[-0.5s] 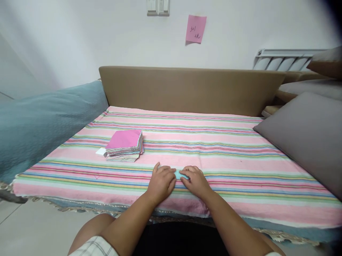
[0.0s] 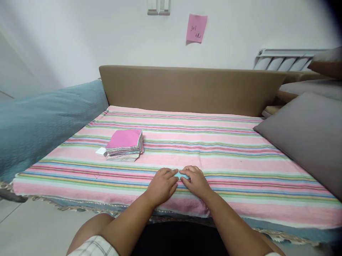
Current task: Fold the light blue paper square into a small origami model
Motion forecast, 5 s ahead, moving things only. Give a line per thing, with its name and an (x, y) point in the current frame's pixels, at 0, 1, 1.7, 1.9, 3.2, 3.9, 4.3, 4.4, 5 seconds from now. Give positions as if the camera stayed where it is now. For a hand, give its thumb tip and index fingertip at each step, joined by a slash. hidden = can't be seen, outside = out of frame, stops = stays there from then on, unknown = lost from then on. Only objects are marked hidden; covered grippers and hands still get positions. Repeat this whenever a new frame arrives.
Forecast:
left hand: (177, 183)/(180, 180) (177, 184)/(180, 181) (177, 184)/(180, 181) (177, 184)/(180, 181) (176, 177)/(177, 180) (176, 178)/(176, 166) (176, 177)/(177, 169) (176, 177)/(177, 169) (171, 173)/(176, 169)
right hand: (182, 177)/(179, 172) (183, 176)/(180, 173) (183, 176)/(180, 173) (184, 176)/(180, 173) (183, 170)/(180, 171) (181, 171)/(179, 171) stops

